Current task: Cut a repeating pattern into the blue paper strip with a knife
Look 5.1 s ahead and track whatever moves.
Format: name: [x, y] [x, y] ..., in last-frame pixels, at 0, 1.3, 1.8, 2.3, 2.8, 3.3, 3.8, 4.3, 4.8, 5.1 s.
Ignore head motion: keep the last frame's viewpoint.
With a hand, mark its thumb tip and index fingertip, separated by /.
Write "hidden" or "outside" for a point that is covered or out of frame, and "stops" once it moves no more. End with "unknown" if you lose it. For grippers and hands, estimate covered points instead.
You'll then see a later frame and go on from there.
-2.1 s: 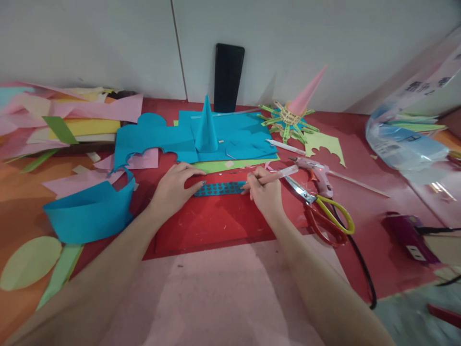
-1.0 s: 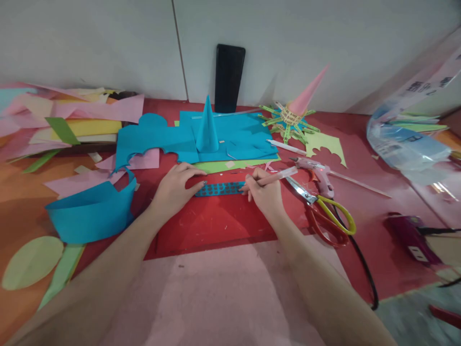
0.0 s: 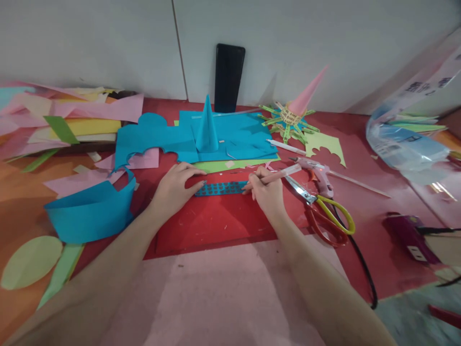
right hand: [251, 177]/[258, 187] [250, 176]/[256, 187] [258, 169]/[263, 182] [252, 167]/[259, 182] stops

